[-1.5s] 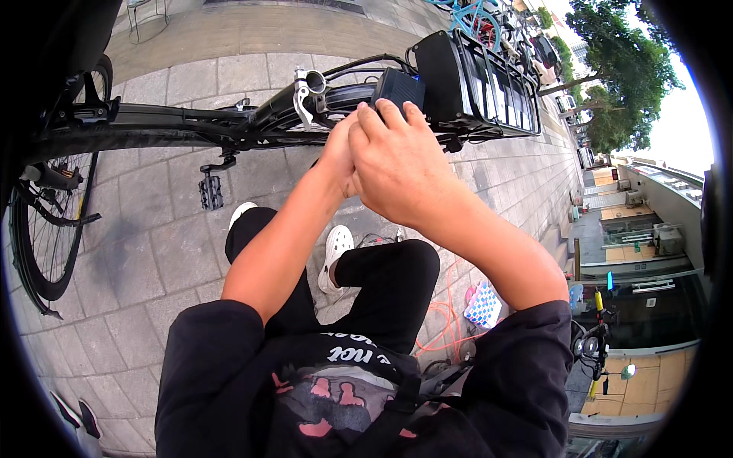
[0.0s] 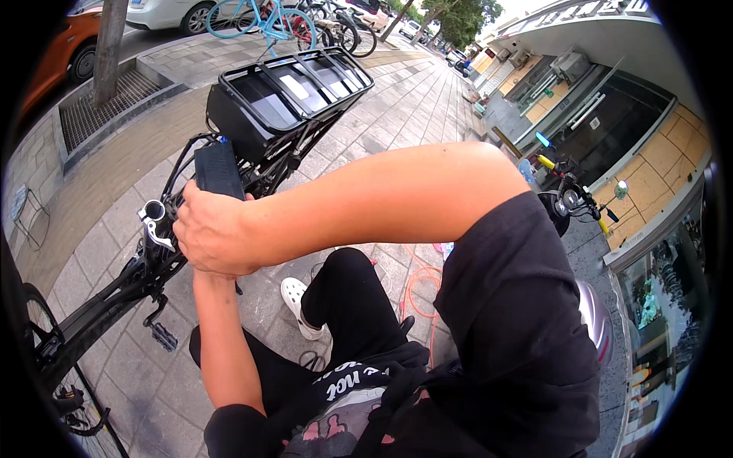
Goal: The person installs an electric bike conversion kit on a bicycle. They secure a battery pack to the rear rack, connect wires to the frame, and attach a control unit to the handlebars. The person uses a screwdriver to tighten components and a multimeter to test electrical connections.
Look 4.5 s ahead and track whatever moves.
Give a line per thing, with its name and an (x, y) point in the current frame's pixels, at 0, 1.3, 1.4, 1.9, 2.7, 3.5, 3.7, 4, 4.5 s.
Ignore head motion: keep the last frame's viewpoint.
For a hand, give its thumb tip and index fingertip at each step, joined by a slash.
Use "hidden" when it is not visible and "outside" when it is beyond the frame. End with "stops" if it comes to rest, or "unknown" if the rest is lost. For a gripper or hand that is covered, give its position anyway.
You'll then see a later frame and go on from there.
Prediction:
black controller cover with yellow labels: (218, 172) (208, 236) (213, 227) (216, 212) (222, 186) (202, 207) (201, 207) (200, 211) (191, 211)
left hand: (196, 203)/(218, 191) (191, 209)/(222, 197) (191, 205)/(222, 193) (166, 239)/(207, 225) (233, 193)/(211, 182) (212, 176)/(189, 184) (205, 172)/(187, 186) (206, 175)/(187, 189) (196, 145)/(188, 172)
right hand: (232, 240)/(192, 228) (216, 243)/(206, 223) (216, 239)/(206, 217) (315, 389)/(319, 387) (237, 319)/(239, 323) (212, 195)/(183, 217) (215, 188)/(184, 212) (222, 178)/(183, 199) (219, 178)/(176, 215)

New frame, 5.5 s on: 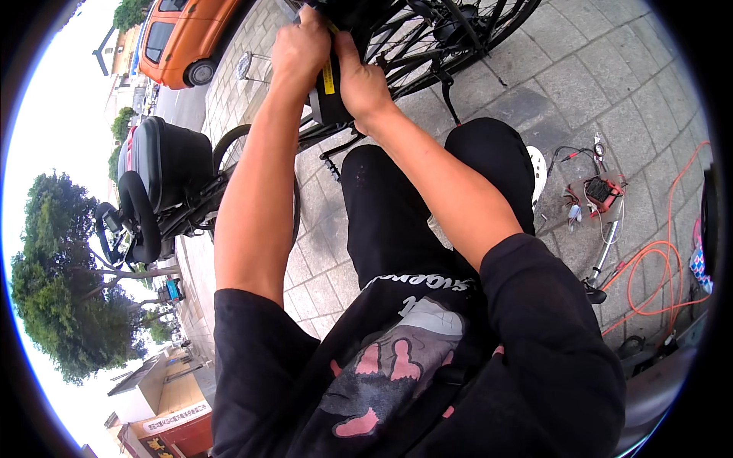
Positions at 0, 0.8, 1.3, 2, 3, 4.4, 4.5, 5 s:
black controller cover with yellow labels: (328, 80) (327, 71) (325, 72) (320, 75) (306, 84) (316, 65) (305, 67) (304, 65)
left hand: (312, 18)/(306, 19) (323, 56)/(316, 58) (319, 60)/(320, 64) (333, 48)/(320, 57) (314, 56)/(313, 54) (291, 47)/(274, 32) (308, 54)/(278, 35) (325, 56)/(277, 38)
right hand: (343, 34)/(329, 77) (340, 53)/(322, 69) (333, 61)/(321, 77) (326, 64)/(320, 72) (316, 73)/(319, 81) (346, 74)/(358, 87) (382, 71)/(391, 88) (603, 204)/(603, 213)

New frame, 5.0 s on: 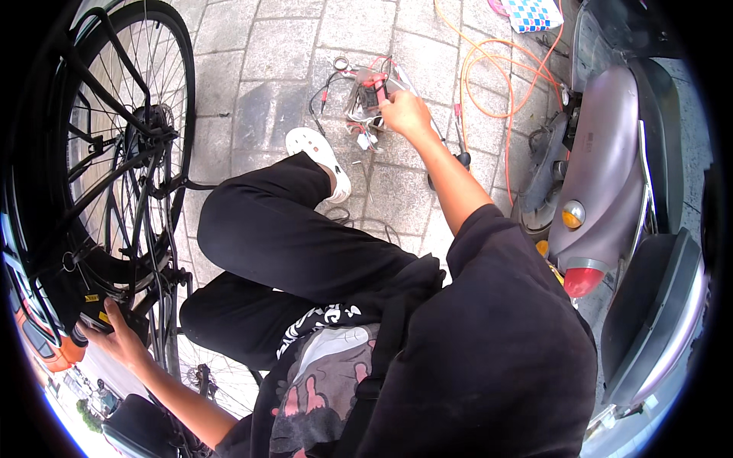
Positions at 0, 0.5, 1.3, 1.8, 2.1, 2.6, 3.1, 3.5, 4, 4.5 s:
black controller cover with yellow labels: (105, 314) (103, 313) (101, 317) (101, 325) (107, 334) (110, 339) (109, 335) (113, 336) (115, 339) (116, 345)
red and black multimeter: (372, 92) (376, 95) (425, 108) (433, 96) (448, 97) stops
left hand: (103, 299)/(79, 313) (105, 296)/(78, 314) (101, 299)/(79, 315) (102, 305)/(81, 328) (104, 313)/(85, 335) (106, 317)/(89, 344) (103, 318)/(89, 341) (104, 316)/(88, 343) (104, 317)/(93, 339) (109, 325)/(98, 342)
right hand: (380, 103)/(389, 106) (390, 95)/(402, 99) (425, 123)/(416, 128) (429, 89)/(422, 101) (383, 90)/(380, 91) (374, 120)/(367, 112) (381, 113)/(379, 108) (391, 132)/(385, 122) (387, 96)/(393, 90) (380, 124)/(381, 126)

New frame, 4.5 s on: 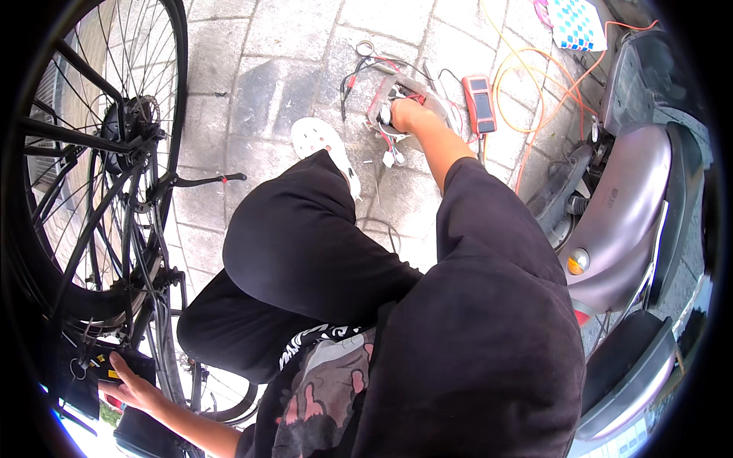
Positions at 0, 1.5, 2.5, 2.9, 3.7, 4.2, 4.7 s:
black controller cover with yellow labels: (118, 368) (104, 342) (102, 341) (101, 348) (102, 345) (101, 351) (100, 343)
small metal screwdriver: hidden hidden (111, 354) (111, 349) (111, 346) (108, 354) (99, 342)
left hand: (110, 352)/(99, 364) (135, 343)/(102, 352) (123, 355)/(116, 339) (122, 359)/(119, 345) (122, 359)/(118, 339) (122, 364)/(122, 344) (122, 357)/(118, 338)
right hand: (398, 119)/(398, 121) (296, 145)/(286, 159) (117, 355)/(120, 343) (113, 345)/(118, 340) (114, 347)/(120, 331) (109, 352)/(113, 334) (103, 345)/(114, 323)

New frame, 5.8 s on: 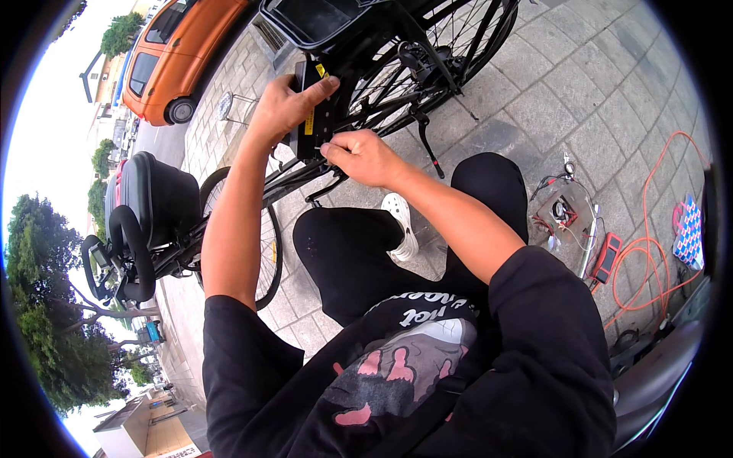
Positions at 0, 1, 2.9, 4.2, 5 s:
black controller cover with yellow labels: (314, 112) (304, 112) (445, 217) (403, 234) (403, 234)
silver e-bike controller: hidden (331, 127) (425, 125) (390, 85) (402, 91)
left hand: (337, 84)/(305, 100) (322, 86)/(316, 103) (451, 230)/(433, 209) (338, 139)/(352, 122) (366, 140)/(329, 129)
right hand: (326, 151)/(339, 162) (326, 129)/(315, 129) (472, 238)/(476, 234) (372, 134)/(384, 120) (350, 100)/(350, 107)

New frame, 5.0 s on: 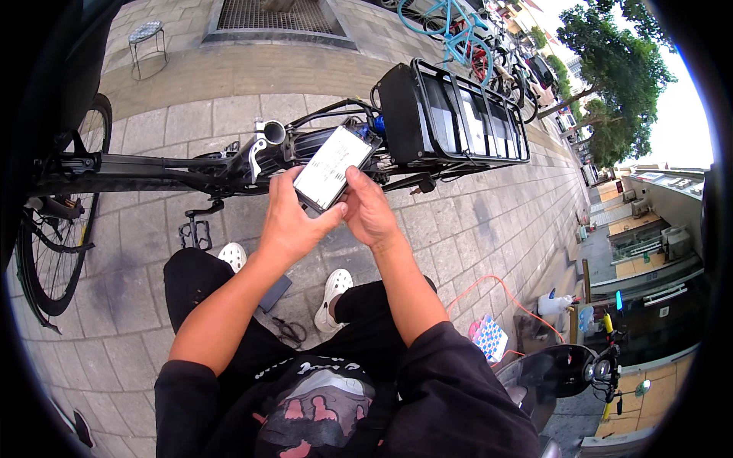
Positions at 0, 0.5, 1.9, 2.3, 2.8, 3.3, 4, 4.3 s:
silver e-bike controller: (333, 168) (332, 167) (333, 154) (336, 149) (340, 147) (339, 144) (344, 140) (344, 137)
left hand: (337, 206)/(297, 168) (341, 195)/(302, 155) (315, 188)/(289, 144) (314, 185)/(303, 150) (314, 186)/(308, 153) (313, 184)/(308, 152) (317, 182)/(310, 152) (319, 179)/(310, 150)
right hand: (355, 168)/(330, 165) (361, 177)/(317, 159) (373, 176)/(376, 169) (368, 101)/(375, 96) (363, 108)/(369, 98) (365, 103)/(371, 109) (389, 120)/(391, 114) (381, 120)/(385, 115)

